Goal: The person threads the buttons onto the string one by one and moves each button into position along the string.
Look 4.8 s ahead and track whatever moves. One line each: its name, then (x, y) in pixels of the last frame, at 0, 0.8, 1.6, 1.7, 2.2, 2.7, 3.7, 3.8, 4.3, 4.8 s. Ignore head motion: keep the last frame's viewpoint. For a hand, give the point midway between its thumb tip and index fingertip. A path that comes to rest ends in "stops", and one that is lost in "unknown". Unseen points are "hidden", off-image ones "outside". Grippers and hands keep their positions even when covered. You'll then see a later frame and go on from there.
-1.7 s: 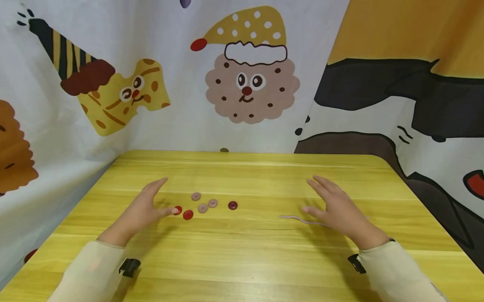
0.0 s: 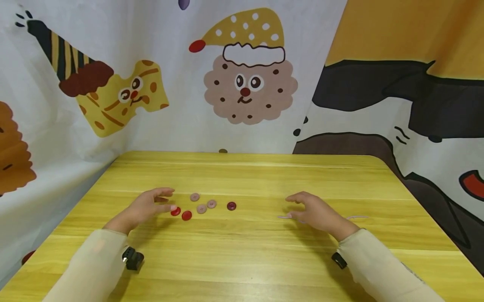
left hand: (177, 199) (178, 204) (179, 210) (179, 211) (178, 214) stops
right hand: (288, 208) (285, 217) (285, 221) (285, 220) (285, 220) (286, 221) (287, 221) (287, 221) (288, 220) (287, 217)

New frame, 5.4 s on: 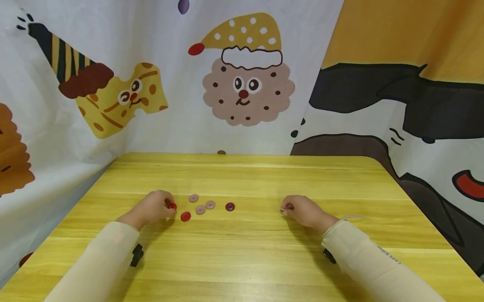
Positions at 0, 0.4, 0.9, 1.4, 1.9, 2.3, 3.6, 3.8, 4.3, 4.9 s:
bright red button: (172, 206) (171, 204) (182, 199) (197, 195) (211, 195) (220, 194) (244, 191) (249, 192) (259, 194) (263, 197)
thin pale string: (283, 210) (283, 209) (285, 205) (289, 199) (291, 198) (292, 197) (286, 195) (284, 195) stops
left hand: (174, 212) (173, 209) (184, 203) (198, 198) (214, 200) (223, 198) (247, 194) (252, 194) (261, 197) (266, 200)
right hand: (285, 214) (285, 213) (287, 208) (291, 201) (292, 202) (294, 200) (287, 198) (286, 198) (285, 199) (284, 202)

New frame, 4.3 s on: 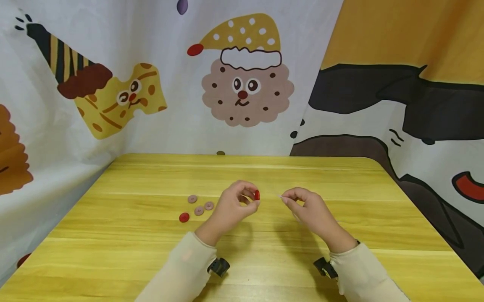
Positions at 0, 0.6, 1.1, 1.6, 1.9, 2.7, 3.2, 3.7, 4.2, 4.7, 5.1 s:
bright red button: (257, 195) (261, 198) (262, 200) (261, 201) (261, 201) (262, 204) stops
thin pale string: (282, 196) (281, 199) (279, 201) (277, 201) (277, 200) (275, 203) (275, 204) (273, 203) stops
left hand: (260, 198) (265, 201) (265, 204) (264, 205) (265, 205) stops
right hand: (284, 201) (282, 203) (281, 205) (278, 205) (277, 205) (277, 207) (275, 208) (274, 207) stops

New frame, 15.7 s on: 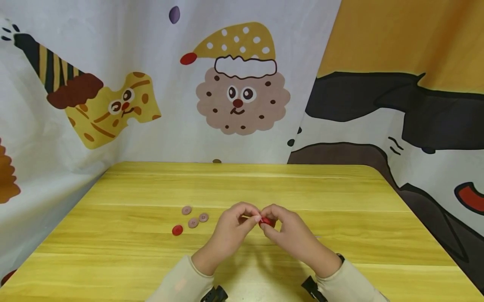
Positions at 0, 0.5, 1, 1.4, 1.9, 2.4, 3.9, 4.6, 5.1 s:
bright red button: (265, 221) (271, 222) (265, 233) stops
thin pale string: (261, 219) (262, 218) (264, 222) (264, 224) (271, 242) (270, 243) (277, 247) stops
left hand: (262, 218) (261, 218) (260, 217) (262, 220) (262, 220) (258, 217) (200, 201) (188, 208) (185, 217)

